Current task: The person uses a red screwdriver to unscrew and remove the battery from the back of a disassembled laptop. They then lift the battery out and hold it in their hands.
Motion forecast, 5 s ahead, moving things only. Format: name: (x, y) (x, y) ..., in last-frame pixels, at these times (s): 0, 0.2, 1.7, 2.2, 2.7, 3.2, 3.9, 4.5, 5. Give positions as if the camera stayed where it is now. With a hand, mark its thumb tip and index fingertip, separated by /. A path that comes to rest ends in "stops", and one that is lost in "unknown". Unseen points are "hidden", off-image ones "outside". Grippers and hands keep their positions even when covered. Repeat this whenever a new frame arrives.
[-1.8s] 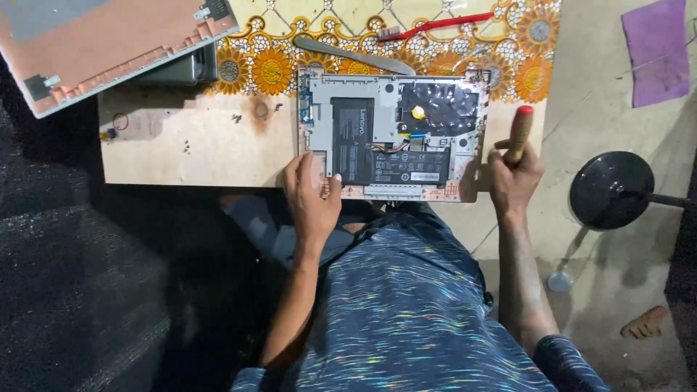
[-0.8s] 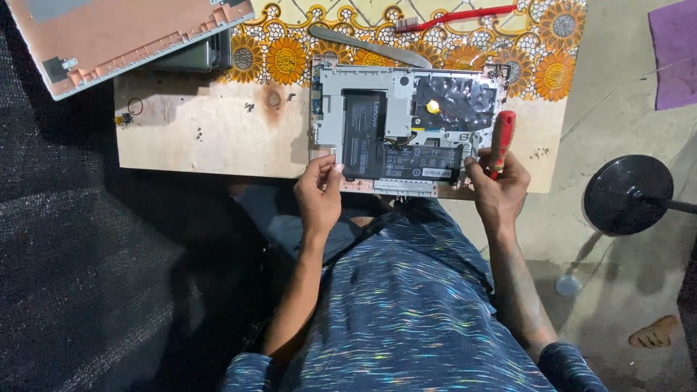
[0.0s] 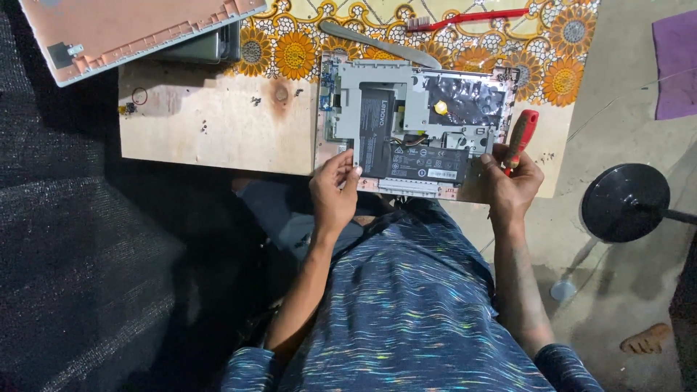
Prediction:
red screwdriver: (519, 144) (515, 137) (444, 17) (432, 7) (516, 124) (489, 165) (558, 156) (535, 148) (532, 152)
grey laptop inner frame: (412, 91) (410, 89) outside (347, 4) (347, 4) (347, 4) hidden hidden hidden
left hand: (354, 170)/(349, 150) (351, 161)/(345, 141) (299, 182)/(296, 170) (302, 188)/(299, 174) (313, 187)/(312, 173) (370, 183)/(350, 160) (450, 179)/(455, 161) (470, 158)/(471, 145) (469, 158)/(470, 145)
right hand: (482, 154)/(491, 147) (475, 150)/(487, 137) (417, 43)/(419, 30) (409, 27)/(417, 19) (489, 138)/(499, 132) (469, 180)/(478, 170) (532, 151)/(584, 145) (503, 145)/(585, 140) (501, 145)/(579, 139)

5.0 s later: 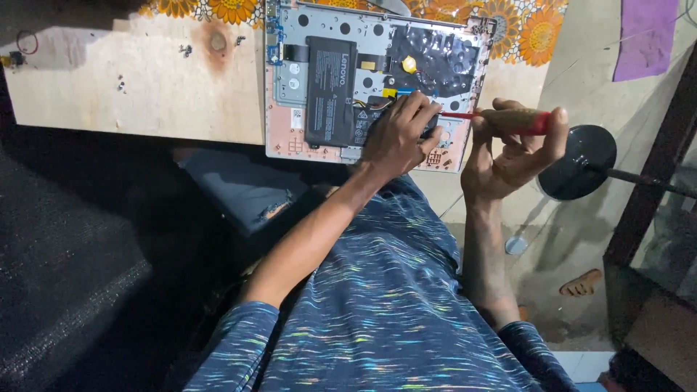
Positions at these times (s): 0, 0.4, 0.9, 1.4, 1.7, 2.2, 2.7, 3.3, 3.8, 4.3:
red screwdriver: (507, 121) (501, 115) (489, 104) (494, 100) (494, 106) (502, 120) (493, 110) (502, 106) (507, 124) (509, 116)
right hand: (474, 112)/(560, 108) (471, 106)/(545, 98) (478, 113)/(509, 87) (507, 106)/(509, 90) (484, 125)/(512, 91) (449, 109)/(467, 98) (445, 115)/(458, 101) (443, 112)/(458, 95) (445, 106)/(463, 91) (449, 106)/(471, 88)

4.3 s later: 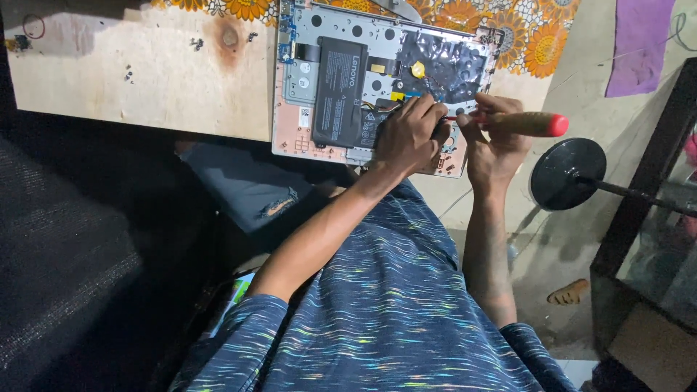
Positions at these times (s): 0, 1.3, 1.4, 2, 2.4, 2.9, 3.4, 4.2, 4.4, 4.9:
red screwdriver: (516, 123) (522, 162) (510, 169) (499, 175) (475, 174) (477, 173) (482, 168) (476, 178) (483, 176) (486, 172)
left hand: (444, 130)/(442, 117) (440, 123)/(440, 123) (434, 125)/(438, 125) (427, 124)/(437, 123) (427, 124)/(437, 122) (426, 125)/(436, 124) (437, 157)/(428, 168) (438, 158)/(446, 156) (441, 161)/(448, 156) (436, 153)/(445, 154)
right hand: (457, 112)/(480, 94) (473, 152)/(503, 143) (468, 154)/(488, 158) (459, 160)/(472, 171) (441, 163)/(453, 173) (450, 163)/(454, 177) (450, 163)/(458, 171) (474, 181)/(494, 176) (490, 180)/(502, 176) (478, 180)/(509, 190)

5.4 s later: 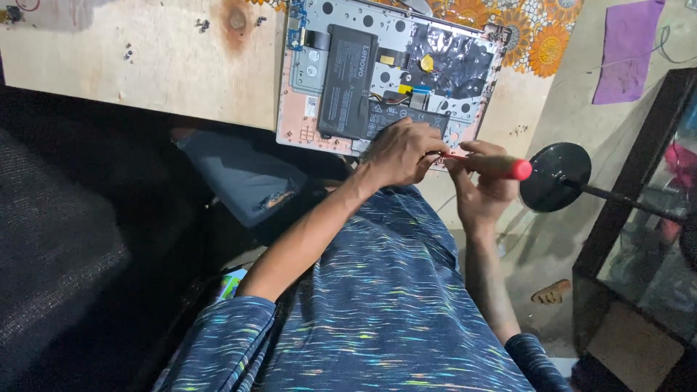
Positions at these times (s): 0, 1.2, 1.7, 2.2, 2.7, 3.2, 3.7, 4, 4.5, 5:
red screwdriver: (490, 164) (493, 172) (498, 180) (503, 187) (509, 188) (495, 187) (479, 185) (477, 184) (478, 186) (481, 180)
tiny black screw: hidden hidden hidden hidden hidden (356, 105) (232, 85) stops
left hand: (437, 155)/(442, 159) (438, 156)/(429, 156) (436, 154)/(427, 159) (434, 155)/(426, 160) (436, 154)/(429, 158) (343, 112)/(355, 105) (225, 93)/(230, 81) (228, 92)/(234, 78) (235, 92)/(237, 75) (231, 88)/(236, 82)
right hand: (445, 156)/(463, 157) (448, 161)/(466, 153) (452, 162)/(465, 157) (453, 160)/(467, 157) (460, 158)/(474, 155) (462, 155)/(468, 151) (442, 155)/(450, 150) (439, 157)/(446, 151) (441, 159)/(449, 152) (435, 160)/(449, 156)

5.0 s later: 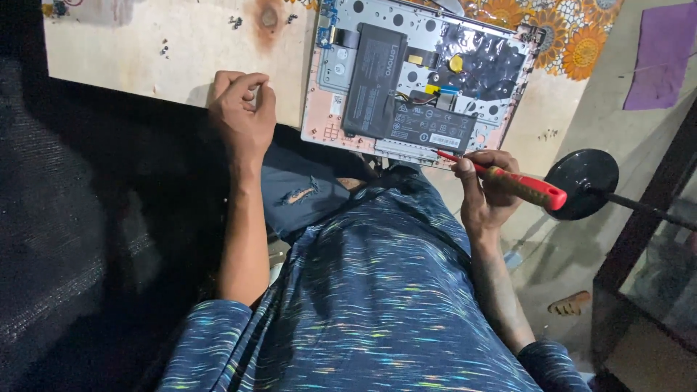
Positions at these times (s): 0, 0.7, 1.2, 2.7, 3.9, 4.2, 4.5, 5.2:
red screwdriver: (512, 183) (461, 163) (481, 153) (467, 6) (450, 6) outside outside outside
left hand: (263, 83)/(268, 77) (264, 80)/(268, 75) (263, 80)/(265, 73) (252, 77)/(255, 66) (408, 33)/(411, 30) (418, 50)/(410, 15) (407, 47)/(415, 18) (408, 48)/(404, 12)
right hand: (464, 161)/(478, 157) (418, 152)/(426, 145) (435, 143)/(451, 134) (424, 12)/(436, 6) (419, 30)/(418, 40) (411, 2)/outside (414, 19)/(417, 3) (406, 17)/(407, 11)

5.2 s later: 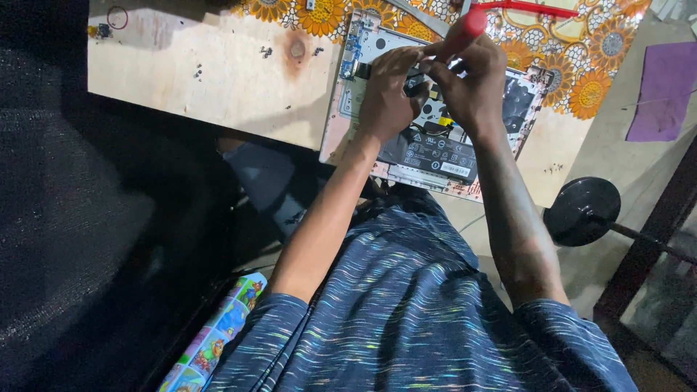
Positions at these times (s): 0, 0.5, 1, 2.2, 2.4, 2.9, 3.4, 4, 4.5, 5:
red screwdriver: (457, 39) (460, 48) (459, 34) (473, 45) (477, 43) (487, 44) (448, 46) (435, 34) (423, 20) (410, 28)
tiny black screw: hidden hidden hidden hidden hidden (419, 68) (361, 60) (319, 85) (286, 106) (287, 102)
left hand: (424, 82)/(422, 50) (424, 81)/(424, 52) (421, 81)/(428, 53) (425, 77)/(430, 58) (428, 74)/(429, 59) (426, 68)/(425, 58) (357, 67)/(362, 55) (265, 113)/(263, 110) (281, 114)/(285, 110) (280, 112)/(281, 102)
right hand: (426, 58)/(428, 53) (427, 62)/(428, 52) (430, 62)/(433, 37) (446, 62)/(448, 49) (447, 60)/(449, 47) (449, 52)/(452, 44) (409, 47)/(421, 34) (404, 45)/(411, 43) (396, 39)/(406, 27) (394, 45)/(396, 36)

